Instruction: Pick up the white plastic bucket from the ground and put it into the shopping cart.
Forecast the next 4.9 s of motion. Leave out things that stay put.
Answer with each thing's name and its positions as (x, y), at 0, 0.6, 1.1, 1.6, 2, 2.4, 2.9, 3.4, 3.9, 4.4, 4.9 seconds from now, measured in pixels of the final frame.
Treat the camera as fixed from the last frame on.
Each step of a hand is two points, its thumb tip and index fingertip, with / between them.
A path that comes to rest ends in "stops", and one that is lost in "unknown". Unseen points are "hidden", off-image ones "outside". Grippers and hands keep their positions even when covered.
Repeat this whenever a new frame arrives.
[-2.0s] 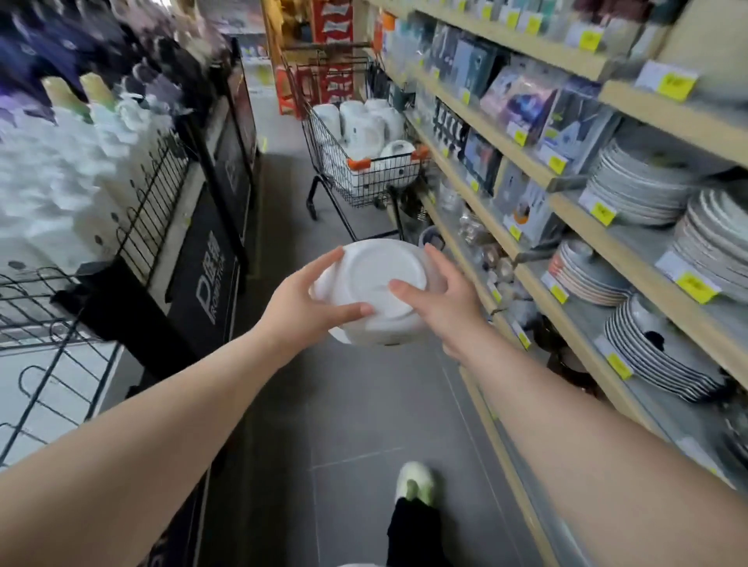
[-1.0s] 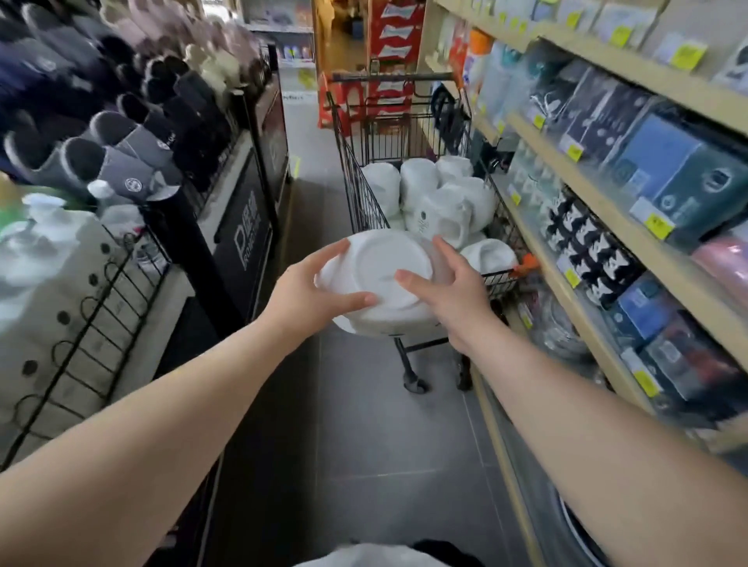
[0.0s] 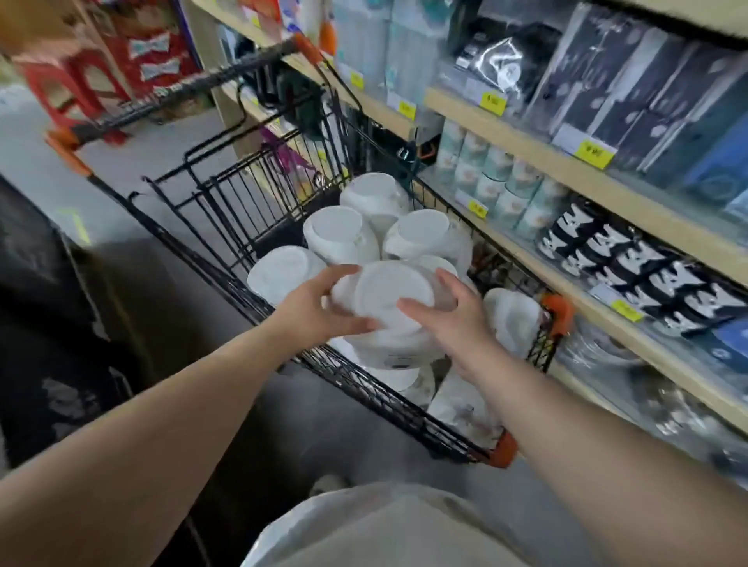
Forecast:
white plastic bucket: (390, 311) (371, 329) (401, 365) stops
left hand: (378, 321)/(363, 266) (352, 329)/(359, 287) (641, 375)/(662, 318) unknown
right hand: (398, 297)/(436, 265) (384, 329)/(411, 314) (711, 382)/(718, 361) unknown

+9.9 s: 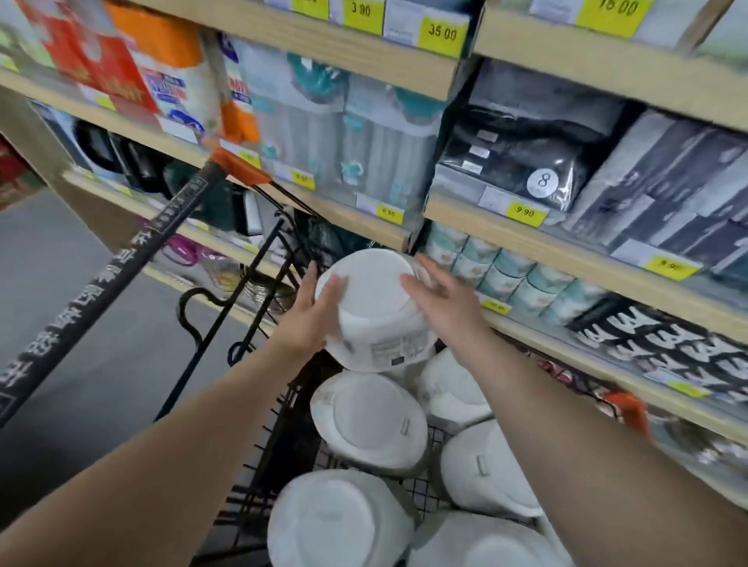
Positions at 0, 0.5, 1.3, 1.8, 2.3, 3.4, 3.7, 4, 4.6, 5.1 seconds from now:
white plastic bucket: (378, 309) (360, 293) hidden hidden hidden hidden hidden hidden hidden hidden
left hand: (342, 275)/(315, 260) (349, 283)/(311, 247) outside outside unknown
right hand: (400, 271)/(412, 248) (384, 260)/(406, 245) outside unknown

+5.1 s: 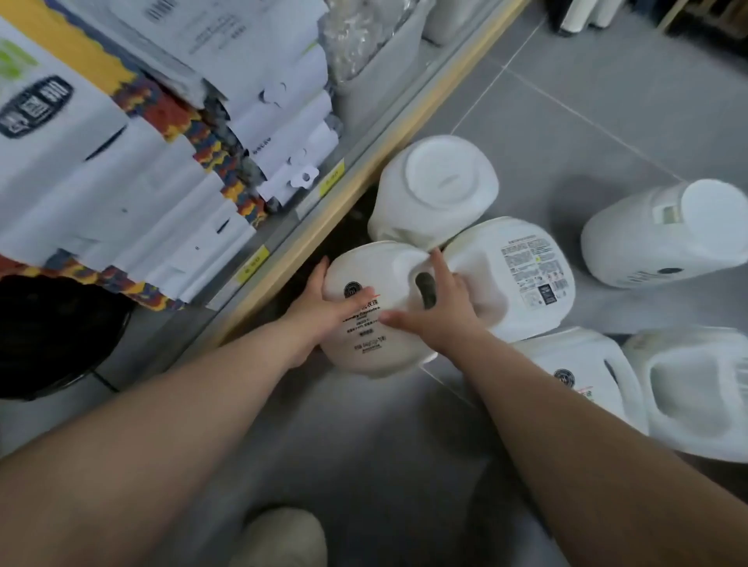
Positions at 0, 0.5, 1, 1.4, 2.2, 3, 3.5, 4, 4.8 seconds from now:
white plastic bucket: (376, 307) (431, 302) hidden hidden hidden hidden hidden hidden hidden
left hand: (376, 288)/(326, 253) (461, 277)/(353, 182) unknown
right hand: (376, 311)/(435, 248) (442, 332)/(539, 182) unknown

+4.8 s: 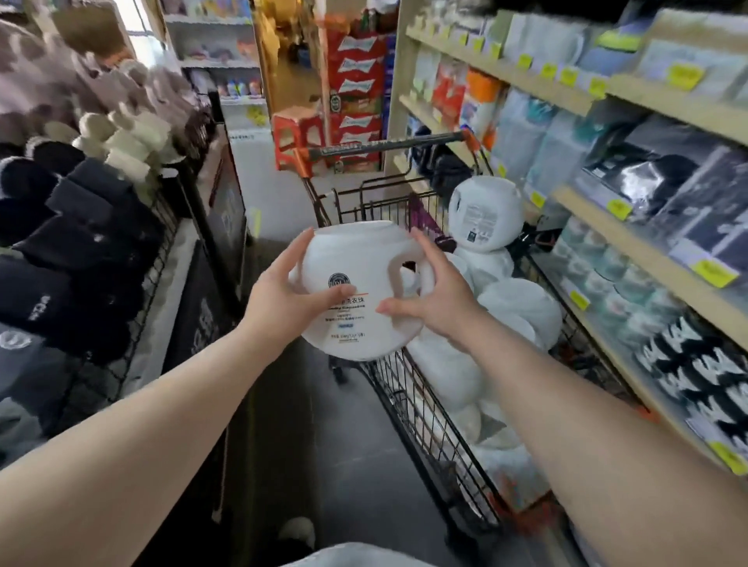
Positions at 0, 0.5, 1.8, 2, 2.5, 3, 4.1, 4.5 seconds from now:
white plastic bucket: (361, 290) (437, 220) (434, 187) (434, 187) hidden hidden hidden hidden
left hand: (354, 286)/(312, 222) (434, 208)/(423, 164) (495, 205)/(512, 189) (591, 267)/(625, 250) unknown
right hand: (373, 307)/(408, 226) (440, 236)/(489, 198) (523, 222)/(536, 229) (631, 295)/(650, 303) unknown

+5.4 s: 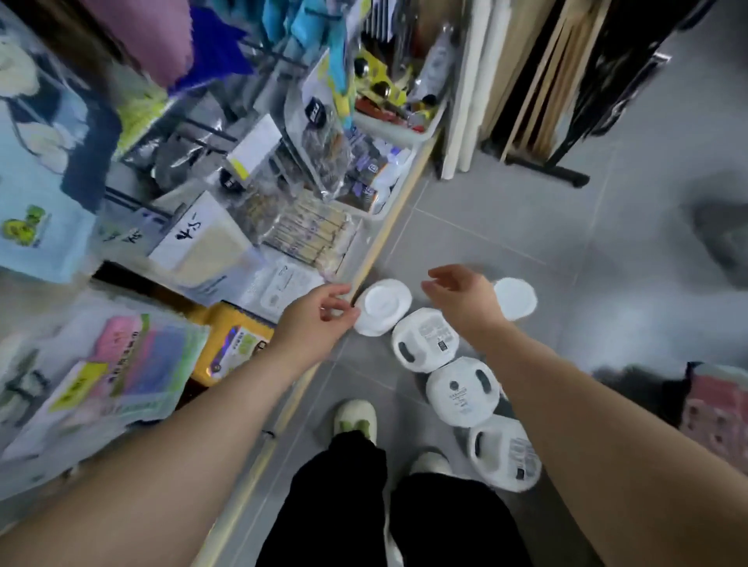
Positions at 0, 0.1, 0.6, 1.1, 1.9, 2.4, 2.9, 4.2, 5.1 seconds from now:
white plastic bucket: (381, 306) (381, 306) (381, 305) (386, 292) (458, 155) hidden hidden hidden hidden
left hand: (355, 307)/(351, 286) (364, 315)/(359, 296) (385, 313)/(368, 289) (387, 304)/(369, 268) (501, 184)/outside unknown
right hand: (425, 282)/(426, 272) (416, 284)/(419, 275) (380, 300)/(390, 273) (386, 289)/(401, 262) (488, 118)/(518, 48) unknown

